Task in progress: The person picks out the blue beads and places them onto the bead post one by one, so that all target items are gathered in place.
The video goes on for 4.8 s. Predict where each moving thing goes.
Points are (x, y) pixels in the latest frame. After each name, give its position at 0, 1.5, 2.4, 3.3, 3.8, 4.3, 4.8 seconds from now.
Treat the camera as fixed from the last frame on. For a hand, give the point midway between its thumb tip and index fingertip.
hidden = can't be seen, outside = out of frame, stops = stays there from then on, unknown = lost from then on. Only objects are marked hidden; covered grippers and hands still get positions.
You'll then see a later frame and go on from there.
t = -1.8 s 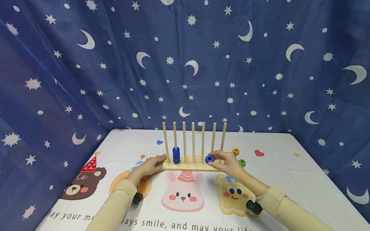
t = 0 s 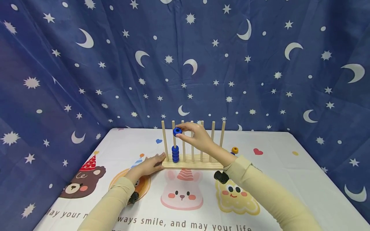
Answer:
blue bead: (177, 132) (173, 120) (175, 145) stops
right hand: (176, 131) (170, 119) (178, 116) (221, 136) (234, 151) (235, 160) (233, 163)

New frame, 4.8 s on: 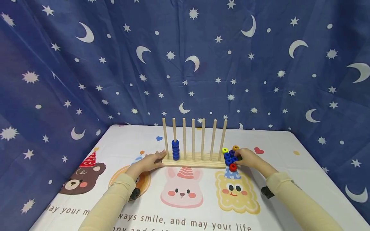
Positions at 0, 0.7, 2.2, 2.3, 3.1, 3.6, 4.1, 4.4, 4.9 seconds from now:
blue bead: (234, 159) (235, 156) (220, 160) (219, 160) (202, 151) (191, 140) (181, 125) (176, 117) (173, 116)
right hand: (234, 161) (234, 158) (220, 161) (218, 160) (201, 151) (190, 140) (180, 125) (174, 117) (172, 116)

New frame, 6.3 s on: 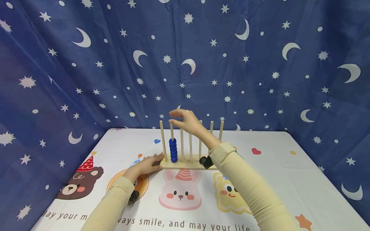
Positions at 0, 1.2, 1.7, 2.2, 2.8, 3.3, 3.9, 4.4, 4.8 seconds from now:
right hand: (168, 118) (199, 127) (214, 141) (225, 152) (227, 156) (226, 161) stops

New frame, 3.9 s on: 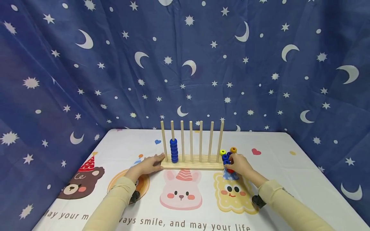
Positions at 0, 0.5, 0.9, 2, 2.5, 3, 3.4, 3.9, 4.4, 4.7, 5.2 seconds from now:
blue bead: (226, 163) (226, 163) (226, 163) (226, 163) (219, 162) (206, 158) (198, 154) (188, 148) (179, 135) (176, 124) (175, 117)
right hand: (226, 164) (226, 165) (226, 164) (225, 162) (217, 162) (204, 158) (196, 155) (187, 148) (178, 134) (175, 124) (173, 117)

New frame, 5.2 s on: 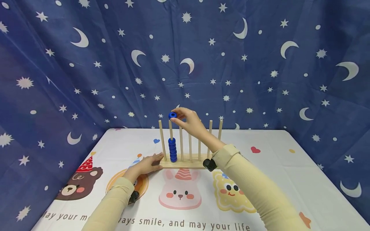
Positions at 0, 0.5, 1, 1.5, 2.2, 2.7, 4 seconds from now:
blue bead: (173, 116) (170, 117) (170, 119) (171, 137) stops
right hand: (171, 116) (168, 118) (167, 118) (168, 119) (181, 114) (198, 112) (225, 132)

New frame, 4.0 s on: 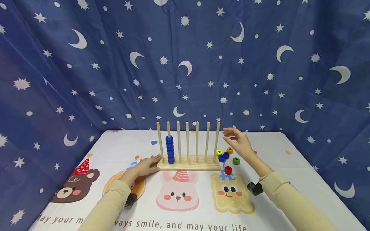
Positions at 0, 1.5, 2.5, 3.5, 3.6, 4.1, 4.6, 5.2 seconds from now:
blue bead: (221, 158) (221, 159) (221, 158) (219, 160) (219, 161) (218, 163) (210, 165) (201, 162)
right hand: (223, 133) (220, 158) (219, 159) (217, 162) (217, 162) (216, 164) (208, 164) (200, 162)

